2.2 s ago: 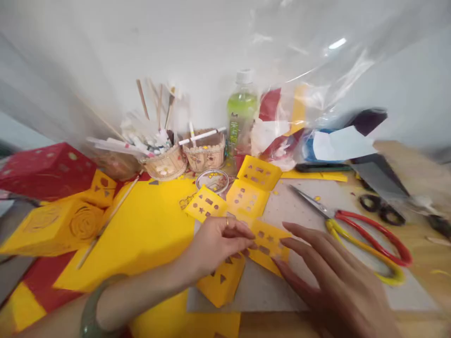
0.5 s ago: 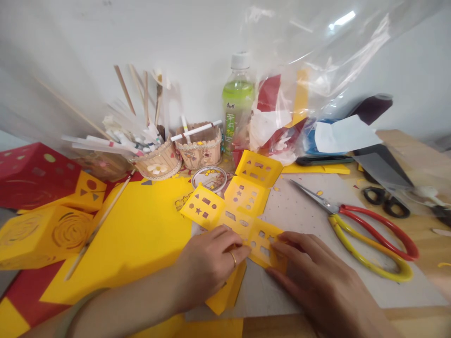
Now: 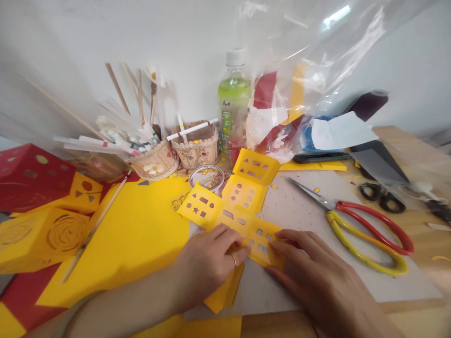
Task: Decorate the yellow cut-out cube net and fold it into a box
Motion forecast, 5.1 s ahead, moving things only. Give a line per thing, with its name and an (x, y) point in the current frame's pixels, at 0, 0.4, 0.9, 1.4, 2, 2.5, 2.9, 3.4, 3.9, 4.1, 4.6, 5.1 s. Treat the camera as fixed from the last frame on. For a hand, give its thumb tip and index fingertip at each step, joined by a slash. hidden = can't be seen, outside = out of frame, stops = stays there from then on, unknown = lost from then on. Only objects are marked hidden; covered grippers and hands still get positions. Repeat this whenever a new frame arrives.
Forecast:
left hand: (245, 251)/(249, 247) (243, 251)/(250, 245) (244, 251)/(251, 245) (241, 256)/(254, 246) (243, 264)/(253, 254) (239, 260)/(252, 249) (216, 253)/(246, 253) (220, 252)/(244, 257) (220, 252)/(243, 256) (219, 253)/(243, 256) (220, 252)/(244, 256) (222, 250)/(245, 256)
right hand: (276, 262)/(270, 249) (277, 263)/(272, 246) (278, 262)/(274, 246) (282, 272)/(274, 249) (267, 302)/(257, 244) (271, 288)/(258, 242) (285, 261)/(262, 250) (251, 244)/(252, 253) stops

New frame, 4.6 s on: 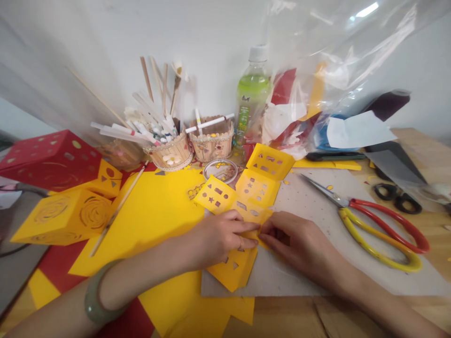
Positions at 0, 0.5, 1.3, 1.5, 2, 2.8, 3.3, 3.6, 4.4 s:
right hand: (266, 232)/(266, 240) (266, 233)/(267, 241) (266, 234)/(267, 241) (265, 234)/(267, 240) (295, 258)/(292, 265) (289, 252)/(290, 263) (289, 250)/(288, 259) (290, 250)/(289, 259) (294, 256)/(290, 265)

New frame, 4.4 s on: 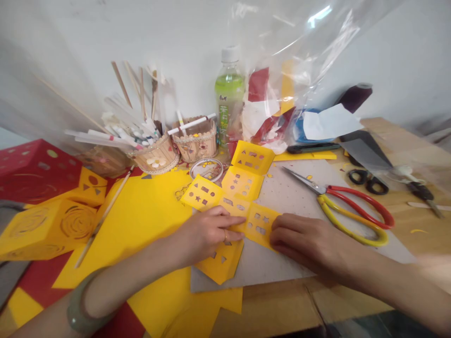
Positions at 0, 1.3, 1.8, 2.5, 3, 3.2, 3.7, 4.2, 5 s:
left hand: (222, 235)/(243, 237) (229, 239)/(245, 239) (224, 241)/(245, 239) (225, 242)/(245, 239) (229, 239)/(245, 238) (229, 239)/(245, 238) (226, 240)/(245, 238) (237, 243)/(244, 235) (223, 211)/(235, 211)
right hand: (277, 243)/(275, 252) (443, 10)/outside outside/(301, 20) outside/(331, 2) outside outside outside (285, 207)/(250, 185) (305, 238)/(287, 227)

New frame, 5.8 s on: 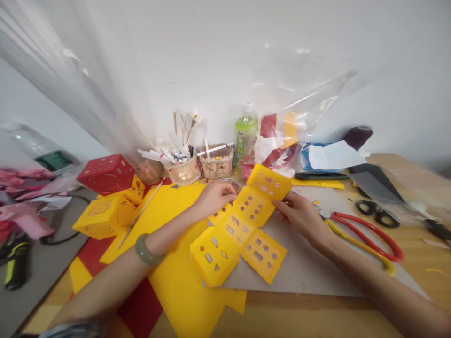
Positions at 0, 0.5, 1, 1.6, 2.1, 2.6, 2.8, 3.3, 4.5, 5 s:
yellow cut-out cube net: (238, 226) (251, 193) (246, 184) stops
clear plastic square: (263, 254) (280, 196) (269, 182) stops
clear plastic square: (231, 192) (219, 188) (239, 201) (245, 211) stops
left hand: (235, 196)/(235, 198) (221, 192)/(221, 190) (240, 205)/(243, 208) (255, 212)/(261, 221) (255, 212)/(258, 223) (254, 216)/(257, 225) stops
right hand: (273, 201)/(273, 205) (265, 158)/(265, 164) (247, 193)/(242, 197) (245, 201)/(245, 207) (243, 202)/(245, 210) (243, 204)/(244, 211) (244, 205)/(244, 211) (243, 205)/(242, 211) (242, 206)/(242, 212) (244, 209)/(241, 210)

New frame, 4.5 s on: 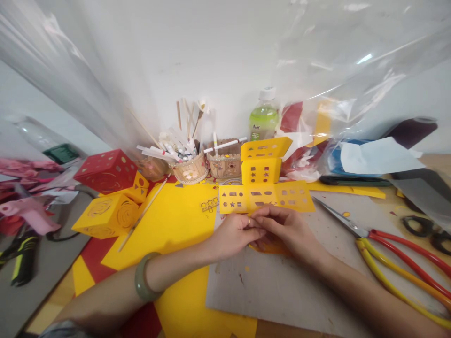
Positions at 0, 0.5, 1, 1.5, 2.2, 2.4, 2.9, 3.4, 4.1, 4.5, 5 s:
clear plastic square: (255, 223) (255, 223) (254, 223) (256, 223) (255, 218) (256, 222) (256, 221) (246, 210) stops
left hand: (267, 231)/(271, 240) (266, 229)/(271, 238) (251, 223)/(261, 203) (247, 222)/(263, 199) (262, 225)/(268, 207) (267, 232)/(275, 209) (254, 226)/(272, 212) (241, 194)/(249, 190) (244, 196)/(252, 192) stops
right hand: (255, 218)/(255, 224) (257, 222)/(253, 221) (259, 224)/(252, 229) (259, 220)/(257, 231) (264, 222)/(266, 232) (265, 224)/(268, 236) (273, 234)/(274, 244) (296, 207)/(296, 213) unknown

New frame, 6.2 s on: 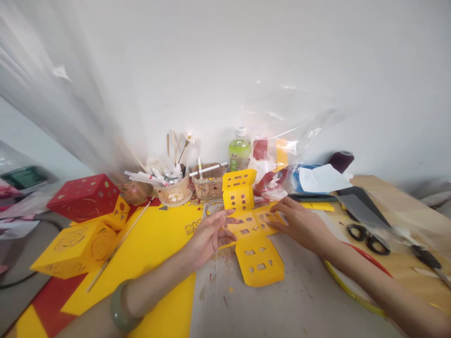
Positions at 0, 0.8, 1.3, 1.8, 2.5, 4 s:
clear plastic square: (227, 231) (227, 230) (234, 243) (249, 247) (254, 254) (255, 261)
left hand: (226, 216)/(233, 213) (227, 217)/(234, 212) (230, 233)/(241, 228) (240, 238)/(242, 236) (244, 247)/(247, 245) (245, 276)/(246, 271)
right hand: (271, 218)/(271, 215) (279, 103)/(276, 112) (248, 218)/(241, 211) (268, 243)/(263, 244) (265, 254)/(268, 261) (262, 257)/(266, 264)

